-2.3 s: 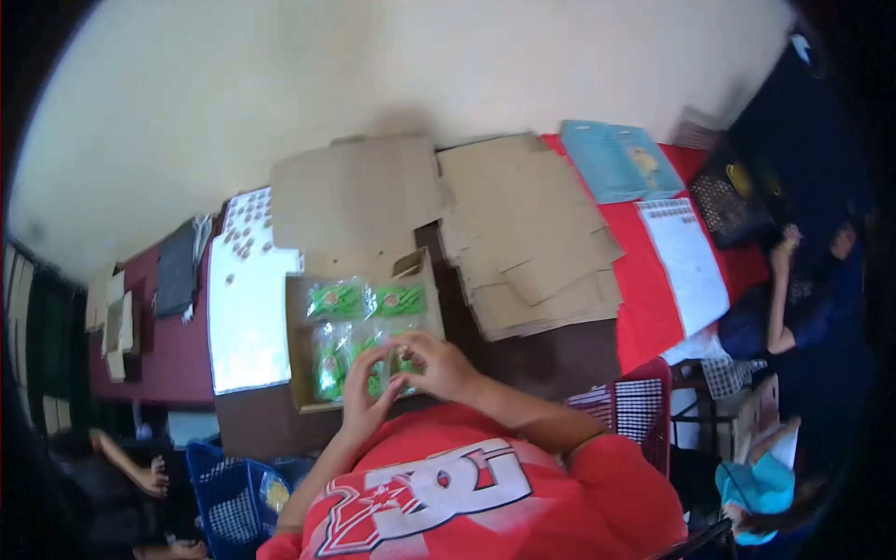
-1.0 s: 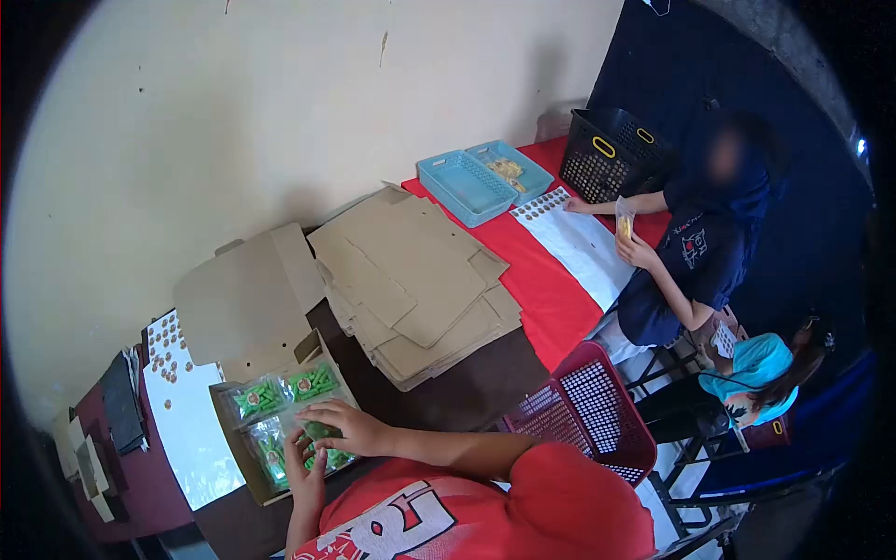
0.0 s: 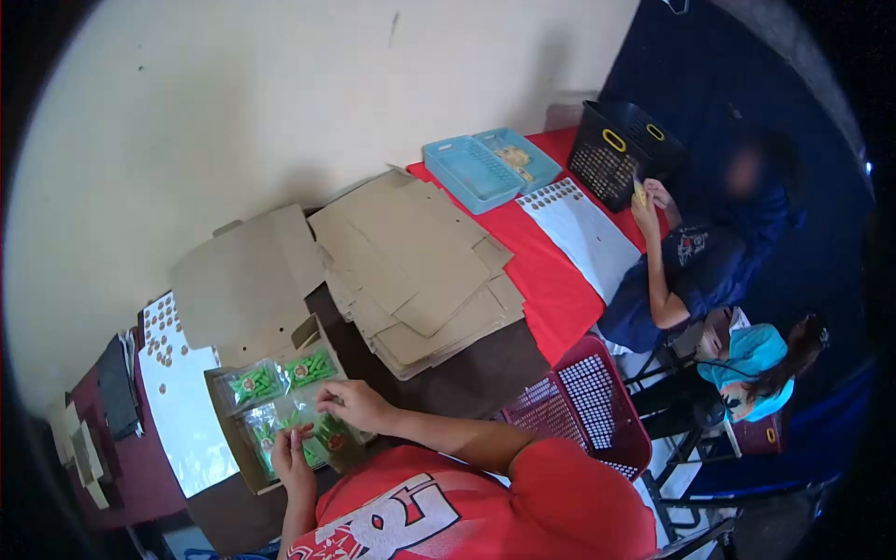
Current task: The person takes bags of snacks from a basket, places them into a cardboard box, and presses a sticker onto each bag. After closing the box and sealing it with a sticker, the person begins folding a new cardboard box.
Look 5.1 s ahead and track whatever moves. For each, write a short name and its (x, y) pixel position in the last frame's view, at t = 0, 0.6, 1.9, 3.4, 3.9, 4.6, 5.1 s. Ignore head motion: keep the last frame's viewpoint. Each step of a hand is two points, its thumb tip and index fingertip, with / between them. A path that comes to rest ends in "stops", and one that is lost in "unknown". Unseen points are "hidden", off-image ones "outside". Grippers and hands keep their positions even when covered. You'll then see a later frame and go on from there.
cardboard box of green snack bags: (277, 392) (277, 392) (292, 399) (256, 397) (275, 412) (279, 418) (291, 411)
left hand: (295, 431)/(305, 432) (273, 444)/(260, 434) (180, 338)/(170, 338) (185, 411)/(173, 397) (232, 442)/(217, 430) (217, 470)/(247, 451) (229, 445)/(253, 438)
right hand: (322, 407)/(327, 403) (295, 401)/(275, 361) (297, 266)/(311, 247) (303, 309)/(310, 302) (331, 369)/(327, 356) (349, 343)/(329, 369) (344, 365)/(341, 372)

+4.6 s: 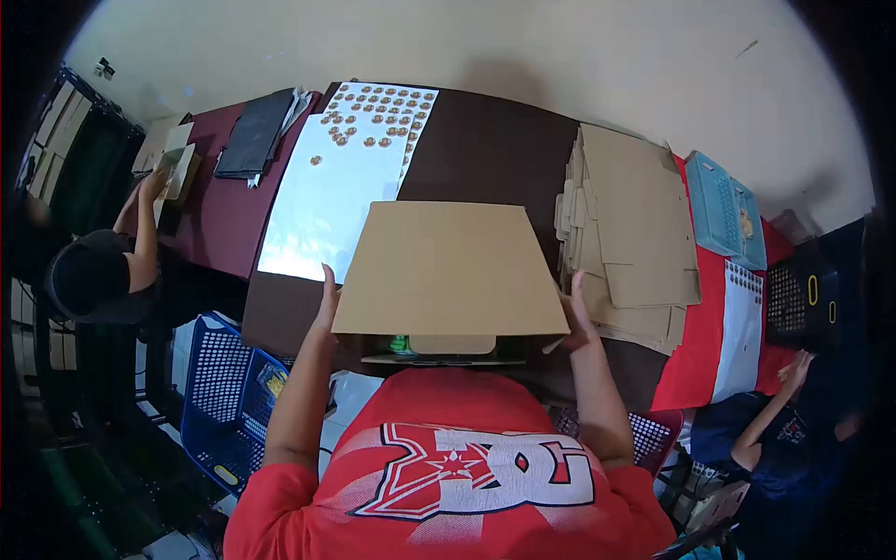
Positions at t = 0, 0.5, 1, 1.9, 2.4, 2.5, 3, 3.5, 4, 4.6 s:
cardboard box of green snack bags: (449, 277) (463, 278) (467, 270) (463, 266) stops
left hand: (333, 278)/(373, 277) (369, 263)/(394, 272) (388, 252)/(392, 232) stops
right hand: (581, 270)/(533, 271) (550, 280)/(532, 279) (547, 279)/(544, 275) (455, 346)/(449, 307) (462, 346)/(448, 311) (460, 349)/(449, 312) (458, 349)/(449, 313) (455, 347)/(444, 318) stops

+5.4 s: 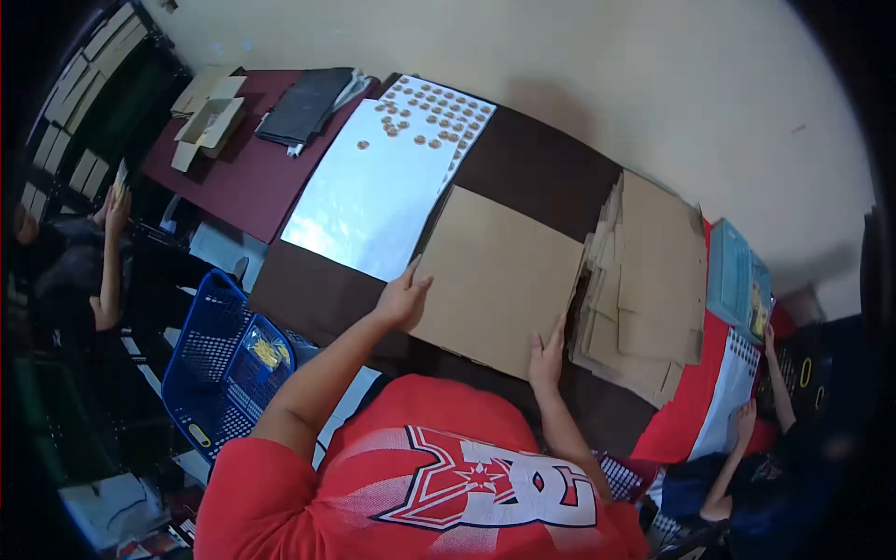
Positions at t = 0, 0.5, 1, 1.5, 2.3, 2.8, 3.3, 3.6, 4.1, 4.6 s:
cardboard box of green snack bags: (494, 283) (484, 293) (484, 293) (484, 293) (484, 293) (504, 283) (507, 305) (509, 306) (511, 306) (509, 294)
round sticker: hidden hidden (454, 121) (453, 122) (521, 309) (515, 347) (499, 368) (501, 360) (505, 354) (489, 363)
left hand: (427, 278)/(416, 256) (361, 213)/(350, 193) (338, 200)/(333, 182) (340, 201)/(335, 183) (351, 235)/(336, 189) (424, 338)/(434, 303) (418, 341)/(431, 308) (423, 343)/(433, 309) (429, 342)/(438, 309) (431, 350)/(437, 329)
right hand: (533, 335)/(565, 315) (511, 277)/(529, 254) (444, 119)/(453, 120) (444, 119)/(449, 120) (525, 304)/(528, 300) (520, 351)/(525, 347) (504, 374)/(511, 372) (509, 367)/(515, 369) (512, 362)/(519, 360) (493, 371)/(494, 367)

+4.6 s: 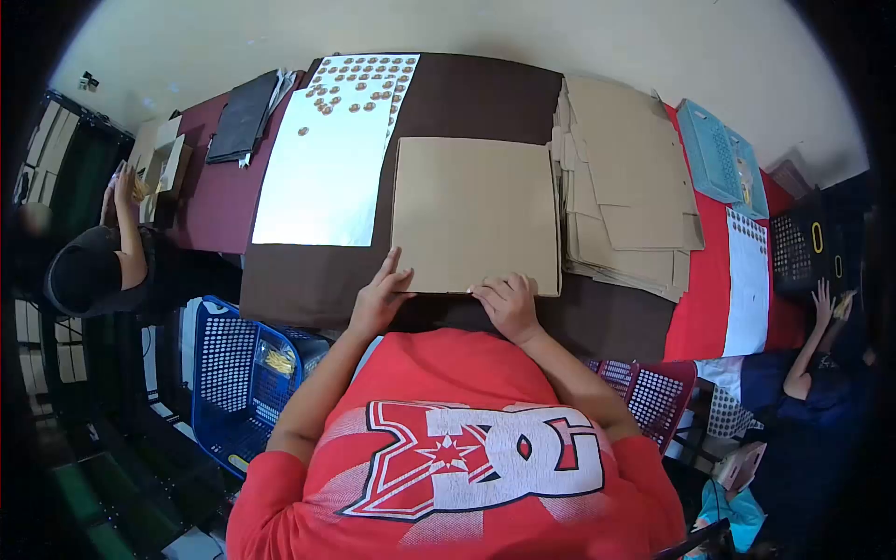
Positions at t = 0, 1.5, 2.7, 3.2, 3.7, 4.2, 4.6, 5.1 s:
cardboard box of green snack bags: (475, 217) (476, 214) (322, 202) (254, 185) (264, 176) stops
empty foldable cardboard box: (630, 162) (630, 162) (630, 162) (630, 162) (630, 162) (633, 166) (635, 157) (525, 105)
round sticker: (472, 290) (475, 284) (344, 274) (280, 212) (280, 204) (267, 201) stops
left hand: (411, 295)/(410, 270) (468, 292)/(467, 279) (269, 275)/(279, 270) (222, 244)/(230, 239) (223, 228)/(229, 227) (307, 246)/(292, 235) (343, 273)/(335, 259) (352, 266)/(366, 255)
right hand: (478, 297)/(478, 292) outside/(707, 555) (391, 233)/(402, 193) outside/(133, 455) (549, 212)/(557, 203) (591, 206)/(613, 195) (615, 204)/(625, 195) (618, 251)/(619, 250)

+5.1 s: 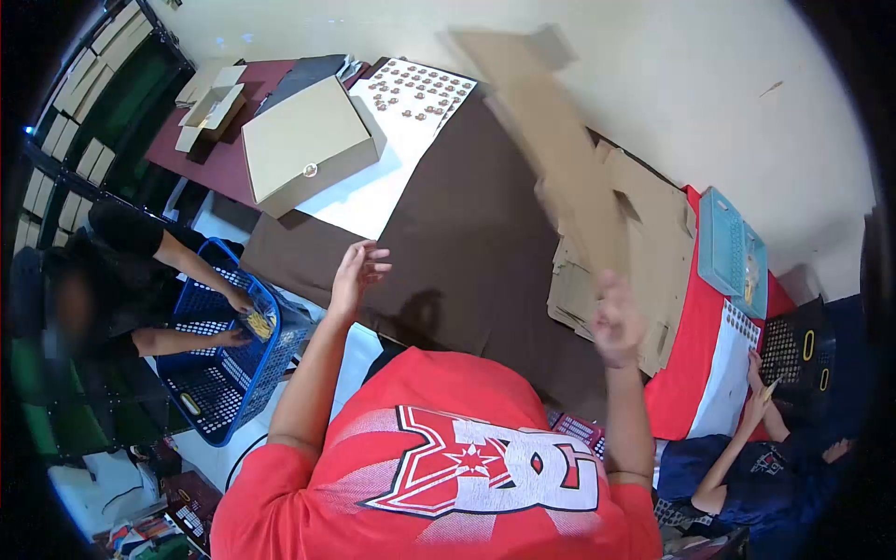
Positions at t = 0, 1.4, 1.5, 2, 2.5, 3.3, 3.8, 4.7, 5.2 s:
empty foldable cardboard box: (557, 154) (459, 218) (461, 220) (446, 216) (440, 213) (447, 217) (440, 209) (440, 223) (438, 223)
left hand: (361, 248)/(376, 244) (310, 168)/(307, 165) (310, 167)/(307, 165) (283, 165)/(276, 150) (345, 231)/(343, 216) (377, 255)/(372, 228) (355, 233)/(364, 251) (360, 295)/(377, 271) (362, 300)/(378, 268)
right hand: (603, 301)/(602, 299) (498, 322)/(496, 307) (497, 323)/(497, 308) (466, 324)/(466, 316) (481, 294)/(500, 286) (472, 277)/(504, 274) (451, 291)/(458, 295) (459, 292)/(491, 288) (511, 308)/(539, 309)

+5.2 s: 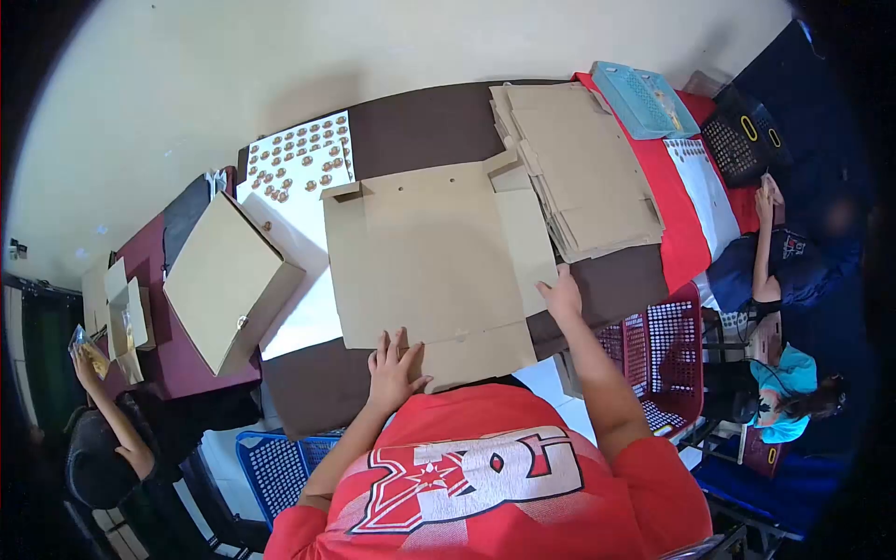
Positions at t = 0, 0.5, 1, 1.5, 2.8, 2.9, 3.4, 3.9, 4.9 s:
empty foldable cardboard box: (434, 266) (445, 267) (453, 214) (450, 217) (414, 243) (413, 243) (427, 240) (427, 221) (439, 229)
left hand: (428, 380)/(418, 345) (428, 378)/(425, 350) (432, 389)/(430, 358) (431, 393)/(430, 359) (407, 327)/(398, 334) (407, 329)/(398, 333) (411, 347)/(395, 336) (361, 360)/(354, 344) (409, 323)/(394, 302)
right hand: (541, 284)/(560, 266) (569, 235)/(577, 238) (561, 53)/(531, 59) (543, 281)/(561, 263) (509, 312)/(499, 283) (510, 319)/(494, 282) (509, 329)/(500, 295) (512, 263)/(516, 244) (525, 290)/(523, 273)

